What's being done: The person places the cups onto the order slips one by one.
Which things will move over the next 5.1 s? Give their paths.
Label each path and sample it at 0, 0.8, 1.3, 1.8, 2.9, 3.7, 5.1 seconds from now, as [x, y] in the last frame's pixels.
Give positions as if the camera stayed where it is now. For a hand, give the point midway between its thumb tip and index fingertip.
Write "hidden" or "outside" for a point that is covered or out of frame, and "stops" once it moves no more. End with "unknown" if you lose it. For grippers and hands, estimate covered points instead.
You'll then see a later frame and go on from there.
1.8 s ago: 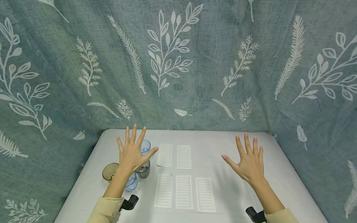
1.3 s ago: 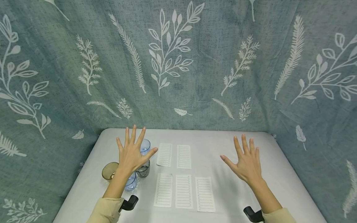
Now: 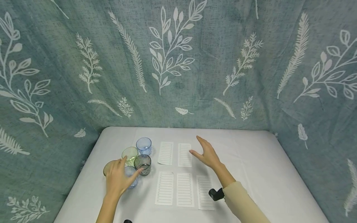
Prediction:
blue glass cup: [131, 177] [131, 177] [131, 177] [131, 177] [129, 178] [129, 177] [130, 161]
left hand: [140, 161] [122, 175] [122, 177] [129, 181] [134, 178] [134, 177] [134, 162]
right hand: [197, 142] [177, 145] [171, 153] [172, 159] stops

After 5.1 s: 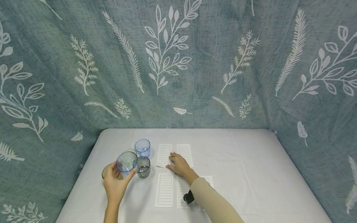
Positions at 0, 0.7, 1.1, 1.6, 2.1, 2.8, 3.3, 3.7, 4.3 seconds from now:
blue glass cup: [127, 164] [143, 145] [151, 140] [158, 137] [161, 141] [163, 146] stops
left hand: [132, 164] [148, 146] [155, 140] [162, 137] [166, 140] [167, 145] stops

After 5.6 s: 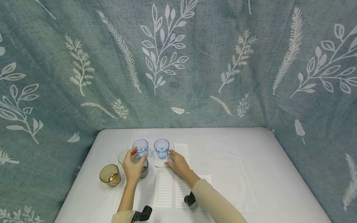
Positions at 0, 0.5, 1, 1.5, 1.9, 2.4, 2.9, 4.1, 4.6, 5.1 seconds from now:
amber glass cup: [110, 175] [110, 175] [110, 175] [110, 175] [111, 174] [110, 174] [110, 175] [106, 169] [108, 159] [121, 148]
left hand: [148, 149] [134, 155] [118, 164] [114, 167] [112, 172] [114, 173] [115, 173] [111, 168] [113, 157] [125, 147]
right hand: [172, 157] [177, 154] [188, 157] [188, 159] [189, 160] stops

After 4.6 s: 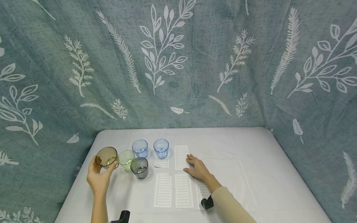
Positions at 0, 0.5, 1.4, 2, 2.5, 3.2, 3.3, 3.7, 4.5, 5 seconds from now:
amber glass cup: [107, 159] [120, 147] [145, 137] [166, 134] [175, 136] [181, 141] [181, 142] [181, 145] stops
left hand: [112, 157] [125, 147] [149, 136] [169, 133] [179, 135] [184, 140] [184, 140] [185, 143] stops

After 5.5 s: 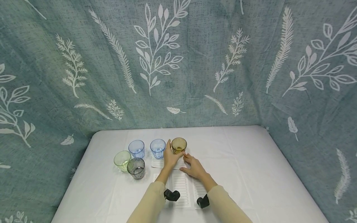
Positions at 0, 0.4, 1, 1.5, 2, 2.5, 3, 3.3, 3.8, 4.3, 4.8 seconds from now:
left hand: [181, 144] [180, 144] [151, 152] [122, 164] [119, 173] [125, 173] [128, 172] [131, 170] [132, 168] [134, 168] [139, 169]
right hand: [186, 161] [186, 161] [187, 160] [181, 170] [167, 188] [163, 195] [164, 196] [165, 196] [167, 196] stops

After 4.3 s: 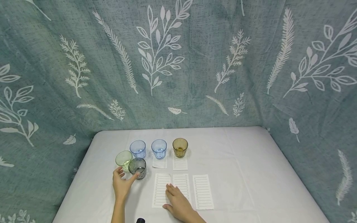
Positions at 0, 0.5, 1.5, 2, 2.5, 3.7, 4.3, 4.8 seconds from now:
smoky gray glass cup: [138, 168] [137, 168] [137, 168] [138, 167] [139, 168] [157, 171] [163, 175] [161, 176]
left hand: [136, 168] [141, 169] [142, 167] [142, 167] [143, 167] [161, 170] [166, 173] [165, 174]

